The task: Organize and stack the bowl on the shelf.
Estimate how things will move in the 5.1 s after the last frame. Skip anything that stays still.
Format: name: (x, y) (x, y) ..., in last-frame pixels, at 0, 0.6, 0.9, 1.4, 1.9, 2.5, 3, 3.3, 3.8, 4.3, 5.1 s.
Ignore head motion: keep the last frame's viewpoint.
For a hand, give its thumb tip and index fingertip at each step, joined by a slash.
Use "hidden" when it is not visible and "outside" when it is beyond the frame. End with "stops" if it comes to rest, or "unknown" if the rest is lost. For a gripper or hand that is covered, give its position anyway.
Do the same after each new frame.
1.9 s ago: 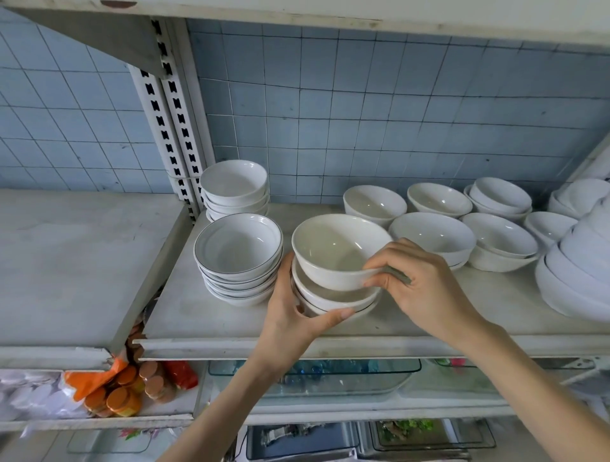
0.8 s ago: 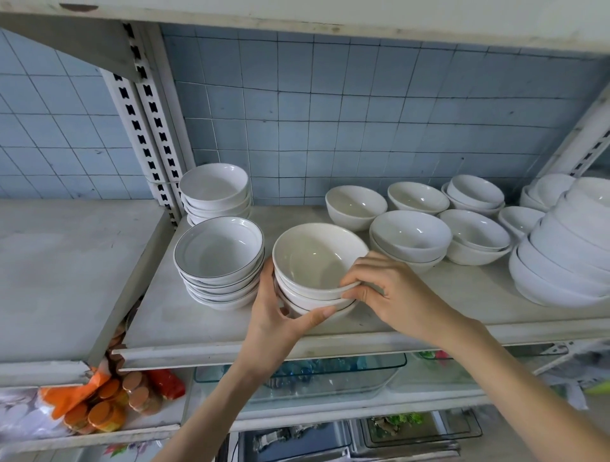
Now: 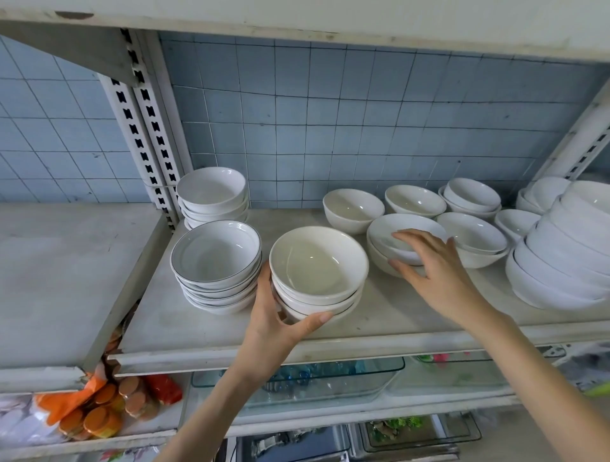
large white bowl: (405, 237) (406, 237) (407, 239) (408, 236) (399, 209) (372, 214) (459, 203) (605, 207) outside outside outside
left hand: (329, 318)/(293, 259) (328, 318)/(295, 258) (328, 318)/(294, 259) (334, 316)/(295, 257) (326, 308)/(260, 239) (387, 249)/(340, 172) (457, 250)/(410, 165) (592, 250)/(545, 158) outside outside outside
right hand: (391, 260)/(392, 238) (402, 255)/(407, 260) (404, 252)/(407, 251) (412, 260)/(410, 256) (409, 221)/(411, 215) (400, 224)/(397, 223) (508, 225)/(495, 175) outside outside outside outside

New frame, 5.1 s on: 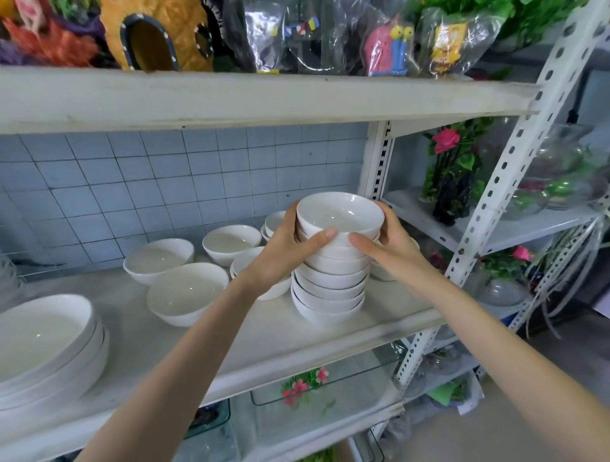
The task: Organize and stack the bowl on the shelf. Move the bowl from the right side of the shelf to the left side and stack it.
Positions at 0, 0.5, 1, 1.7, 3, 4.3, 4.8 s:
cream ceramic bowl: (188, 293) (188, 293) (188, 293) (188, 293) (188, 294) (63, 276) (26, 319)
left hand: (335, 232)/(322, 205) (320, 235)/(319, 214) (335, 275)/(318, 225) (311, 291)/(283, 250) (74, 386)/outside (37, 377)/outside (38, 375)/outside
right hand: (349, 236)/(360, 202) (356, 226)/(361, 200) (354, 243)/(368, 206) (360, 281)/(376, 241) (170, 333)/(173, 310) (75, 282)/(59, 280) (41, 343)/(34, 341)

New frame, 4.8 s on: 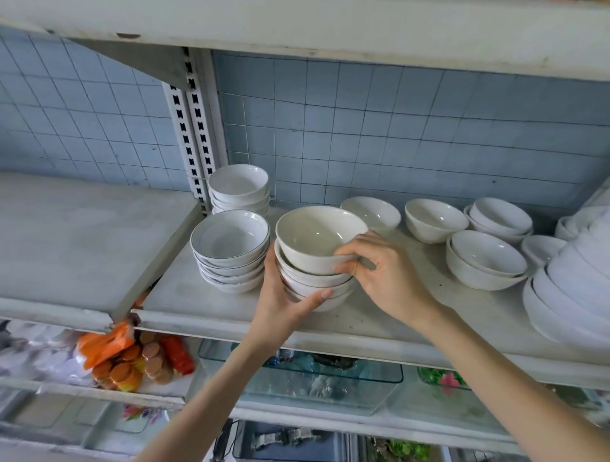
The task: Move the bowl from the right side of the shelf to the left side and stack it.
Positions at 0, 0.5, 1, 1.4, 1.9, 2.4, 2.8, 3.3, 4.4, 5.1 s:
cream ceramic bowl: (313, 276) (313, 276) (317, 270) (320, 255) hidden hidden hidden hidden hidden hidden
cream ceramic bowl: (321, 239) (320, 243) (320, 236) (323, 223) stops
small white bowl: (488, 253) (488, 253) (488, 253) (488, 253) (488, 253) (488, 249) (471, 250) (451, 255) (413, 236) (246, 235)
cream ceramic bowl: (479, 277) (479, 277) (479, 277) (479, 277) (479, 277) (457, 267) (446, 268) (436, 268) stops
stack of cream bowls: (315, 294) (315, 294) (317, 285) (319, 269) stops
left hand: (333, 288)/(291, 236) (336, 298)/(290, 238) (337, 300)/(295, 236) (341, 281)/(302, 225) (342, 283)/(300, 224) (335, 284)/(300, 229) (334, 285)/(302, 228) (341, 283)/(299, 227) (419, 256)/(387, 207) (254, 250)/(245, 212)
right hand: (337, 263)/(334, 260) (332, 272)/(336, 225) (334, 261)/(344, 225) (340, 248)/(348, 217) (393, 247)/(404, 221) (463, 261)/(464, 257) (443, 267)/(442, 256) (426, 277)/(435, 278) (430, 238)/(430, 237) (280, 236)/(276, 206)

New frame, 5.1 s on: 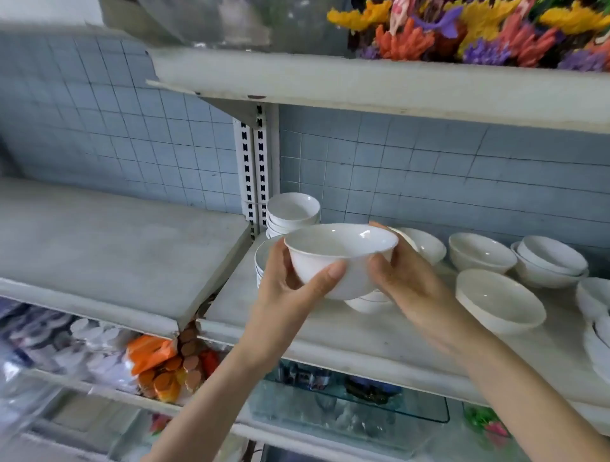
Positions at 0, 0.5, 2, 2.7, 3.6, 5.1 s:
small white bowl: (340, 257) (312, 186) (292, 197) stops
left hand: (340, 271)/(320, 237) (319, 196)/(295, 177) (287, 214)/(282, 194) (263, 203)/(269, 207) (296, 234)/(285, 213) (399, 301)/(347, 246)
right hand: (371, 260)/(353, 234) (326, 193)/(322, 177) (300, 214)/(306, 192) (297, 212)/(311, 203) (420, 258)/(445, 233) (491, 323)/(495, 325)

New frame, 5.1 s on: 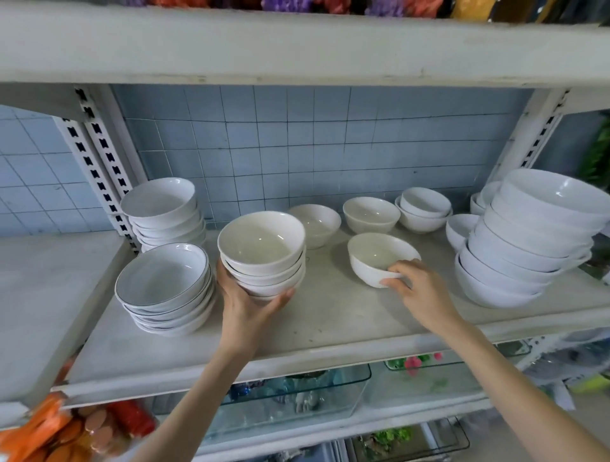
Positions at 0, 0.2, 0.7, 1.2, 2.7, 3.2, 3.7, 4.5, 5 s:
cream ceramic bowl: (382, 259) (373, 253) (314, 188) (266, 221) (262, 232) stops
cream ceramic bowl: (316, 223) (316, 223) (316, 223) (316, 223) (316, 223) (316, 223) (321, 226) (335, 242) (347, 235)
right hand: (385, 281)/(389, 282) (382, 266)/(383, 264) (332, 199)/(335, 195) (280, 239)/(281, 235) (277, 247)/(279, 252) (341, 234)/(333, 224) (319, 241)/(323, 240) (340, 265)/(349, 263) (354, 239)/(356, 232)

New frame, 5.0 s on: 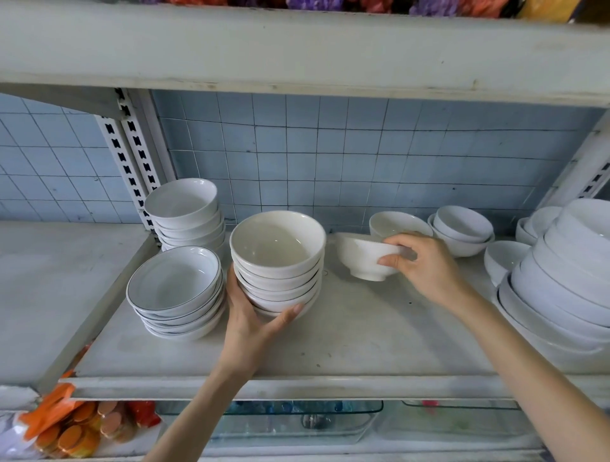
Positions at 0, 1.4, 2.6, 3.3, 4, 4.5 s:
cream ceramic bowl: (277, 244) (277, 244) (277, 244) (294, 260) (300, 256) (298, 255)
cream ceramic bowl: (369, 256) (273, 233) (277, 235) (295, 224) (300, 221) (299, 221)
stack of cream bowls: (277, 305) (277, 305) (277, 305) (293, 292) (299, 291) (300, 291)
left hand: (303, 305)/(247, 252) (300, 303)/(245, 254) (305, 312)/(244, 254) (314, 305)/(264, 245) (316, 292)/(262, 236) (314, 291)/(266, 236)
right hand: (376, 260)/(379, 253) (296, 255)/(298, 250) (295, 279)/(317, 208) (302, 270)/(322, 226) (316, 265)/(329, 228) (392, 241)/(398, 225)

